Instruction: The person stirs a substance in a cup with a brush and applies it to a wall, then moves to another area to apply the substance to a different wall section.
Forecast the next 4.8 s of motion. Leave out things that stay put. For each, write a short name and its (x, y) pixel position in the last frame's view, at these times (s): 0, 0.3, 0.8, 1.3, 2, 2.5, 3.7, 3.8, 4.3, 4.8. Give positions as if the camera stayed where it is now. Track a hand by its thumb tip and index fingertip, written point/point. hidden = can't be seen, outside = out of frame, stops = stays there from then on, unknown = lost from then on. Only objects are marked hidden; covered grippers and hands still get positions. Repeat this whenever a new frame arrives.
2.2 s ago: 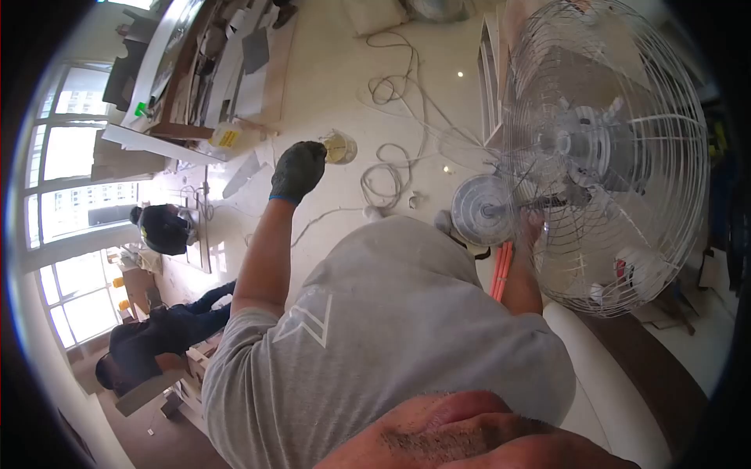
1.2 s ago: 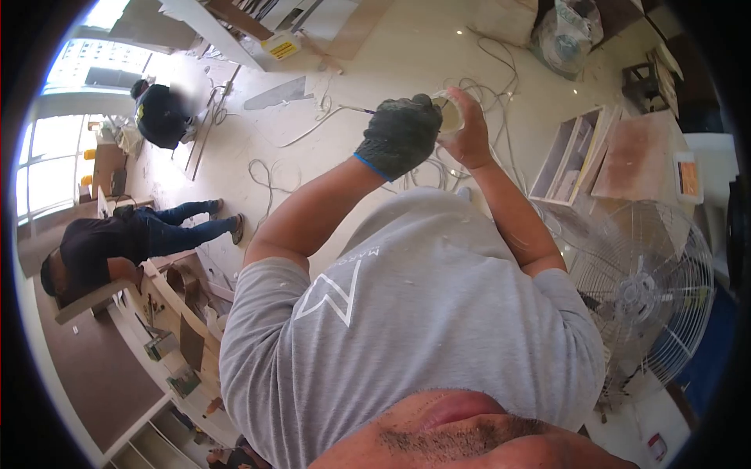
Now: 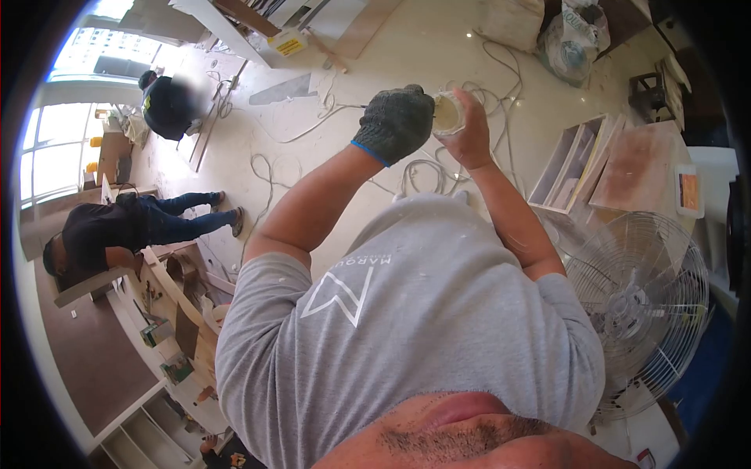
small plastic cup of yellowish substance: (447, 114) (452, 118) (453, 121) (457, 121) (456, 120) (460, 121) (465, 126) (467, 124) (462, 129) (460, 129)
thin paintbrush: (365, 107) (373, 114) (377, 123) (379, 127) (383, 125) (395, 116) (392, 110) (400, 120) (387, 119) (388, 122)
left hand: (426, 119)/(422, 118) (429, 124)/(424, 124) (433, 129)/(427, 129) (440, 132)/(434, 132) (439, 132)/(434, 132) (447, 129)/(442, 127) (451, 130)/(447, 127) (456, 139)/(450, 136) (447, 134)/(442, 131) (443, 138)/(437, 136)
right hand: (432, 126)/(456, 91) (436, 131)/(463, 96) (439, 133)/(466, 100) (441, 133)/(469, 102) (440, 135)/(467, 103) (437, 136)/(467, 103) (442, 138)/(473, 106) stops

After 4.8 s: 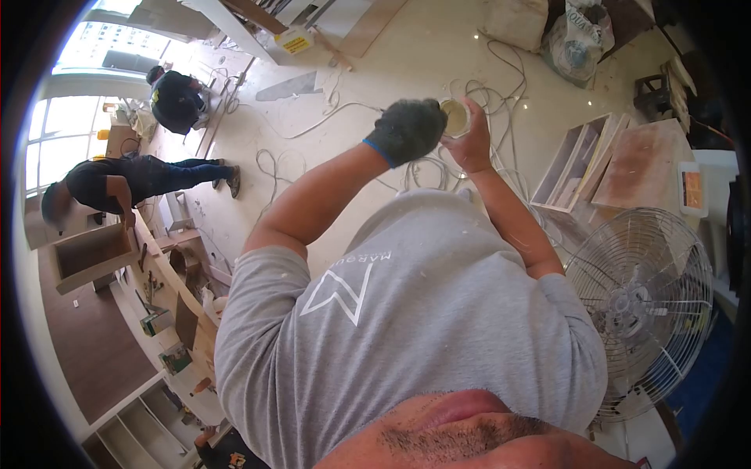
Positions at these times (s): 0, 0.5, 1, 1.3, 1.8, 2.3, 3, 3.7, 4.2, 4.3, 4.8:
thin paintbrush: (383, 110) (386, 107) (392, 98) (389, 102) (381, 102) (385, 106) (391, 100) (385, 91) (388, 95) (385, 89) (379, 92)
left hand: (436, 126)/(432, 124) (439, 122)/(435, 119) (439, 120)/(436, 118) (437, 123)/(433, 121) (438, 117)/(430, 117) (439, 116)/(433, 116) (442, 117)/(439, 114) (441, 120)/(439, 115) (437, 121)/(439, 114) (437, 117)/(438, 111) (435, 112)/(433, 108)

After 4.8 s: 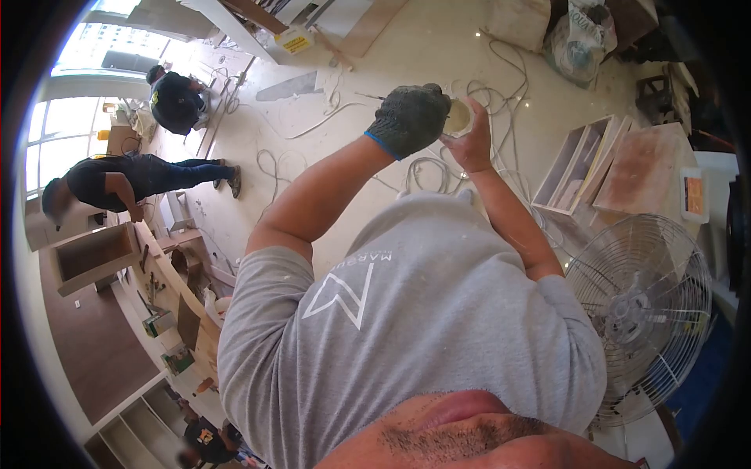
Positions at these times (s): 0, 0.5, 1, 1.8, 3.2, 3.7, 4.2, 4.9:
thin paintbrush: (381, 98) (377, 103) (379, 99) (380, 108) (387, 107) (379, 100) (397, 104) (374, 105)

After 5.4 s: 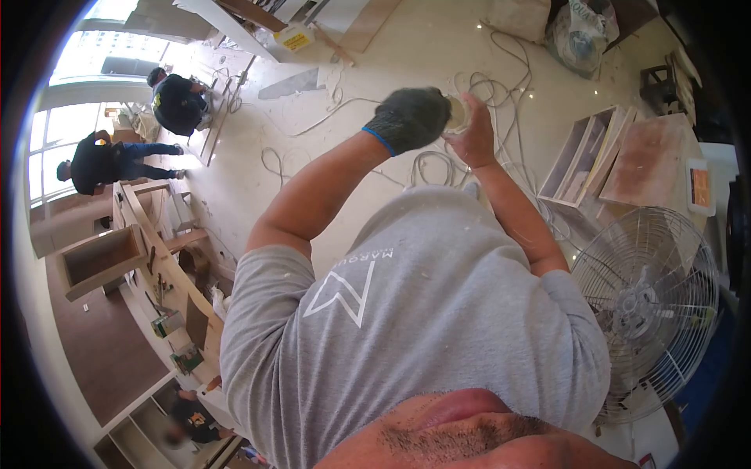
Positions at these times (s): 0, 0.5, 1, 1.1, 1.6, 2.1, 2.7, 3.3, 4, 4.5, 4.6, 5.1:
right hand: (440, 127)/(464, 94) (440, 129)/(463, 95) (439, 130)/(461, 95) (440, 130)/(462, 96) (439, 131)/(462, 97) (438, 133)/(461, 99) (437, 133)/(458, 98) (435, 131)/(455, 94) (432, 131)/(450, 95) (431, 134)/(449, 96) (430, 137)/(450, 99) (429, 142)/(448, 101)

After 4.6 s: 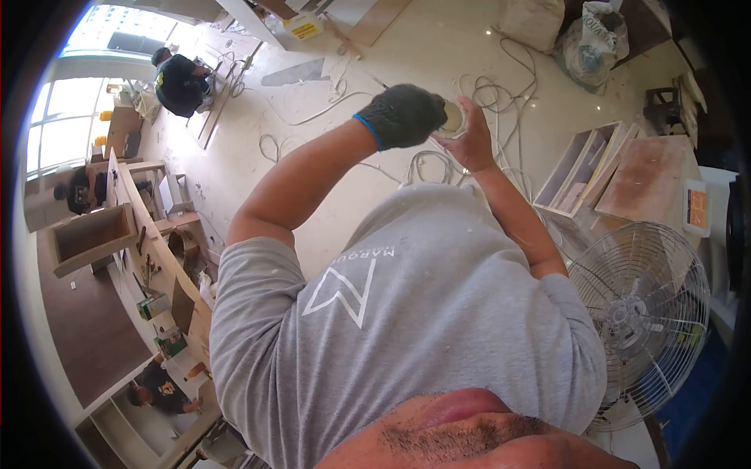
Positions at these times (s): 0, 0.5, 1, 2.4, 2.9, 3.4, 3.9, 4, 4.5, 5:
thin paintbrush: (386, 87) (396, 91) (394, 96) (374, 95) (369, 91) (368, 96) (379, 105) (378, 105) (375, 112) (372, 108)

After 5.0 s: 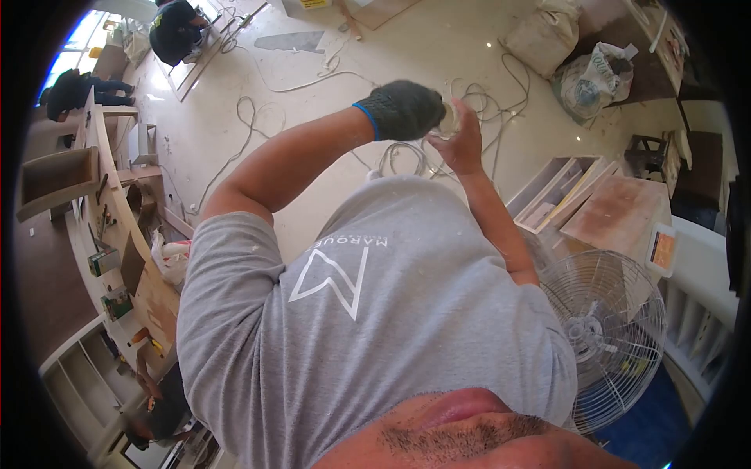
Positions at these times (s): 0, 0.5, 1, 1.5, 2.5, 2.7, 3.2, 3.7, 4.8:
small plastic cup of yellowish substance: (447, 120) (446, 119) (445, 119) (444, 117) (442, 119) (444, 117) (446, 112) (467, 120) (401, 392)
thin paintbrush: (378, 86) (379, 79) (382, 74) (378, 72) (379, 73) (378, 76) (379, 74) (447, 105) (448, 348)
left hand: (427, 117)/(424, 113) (428, 115)/(424, 113) (428, 114)/(427, 111) (426, 111)/(421, 108) (427, 112)/(424, 110) (425, 114)/(422, 112) (428, 111)/(427, 107) (445, 91)/(462, 79) (436, 352)/(436, 343)
right hand: (426, 132)/(453, 99) (427, 132)/(453, 98) (425, 131)/(454, 98) (425, 129)/(453, 95) (426, 132)/(451, 98) (427, 131)/(452, 97) (427, 125)/(456, 92) (444, 131)/(486, 110) (397, 380)/(406, 399)

